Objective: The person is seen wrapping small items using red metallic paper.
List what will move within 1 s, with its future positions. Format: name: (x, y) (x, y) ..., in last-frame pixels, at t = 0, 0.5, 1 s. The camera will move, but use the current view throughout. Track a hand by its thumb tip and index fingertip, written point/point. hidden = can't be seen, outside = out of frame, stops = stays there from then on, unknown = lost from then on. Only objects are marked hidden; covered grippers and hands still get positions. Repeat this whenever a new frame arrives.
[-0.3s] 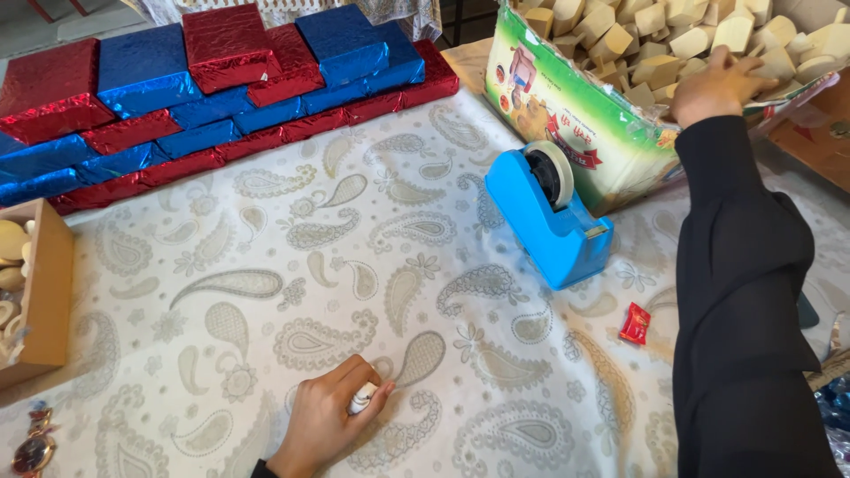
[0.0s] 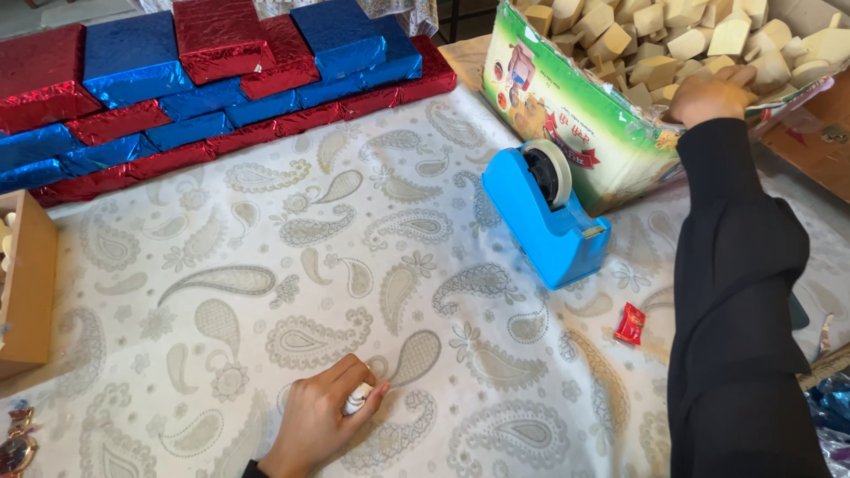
small pale wooden block: hidden (719, 39) (404, 296)
small white glue bottle: (357, 398) (361, 402) (359, 418)
left hand: (384, 385)/(367, 390) (389, 390)/(372, 394) (386, 419)/(368, 424)
right hand: (676, 98)/(693, 88) (689, 53)/(725, 20) (422, 308)/(432, 272)

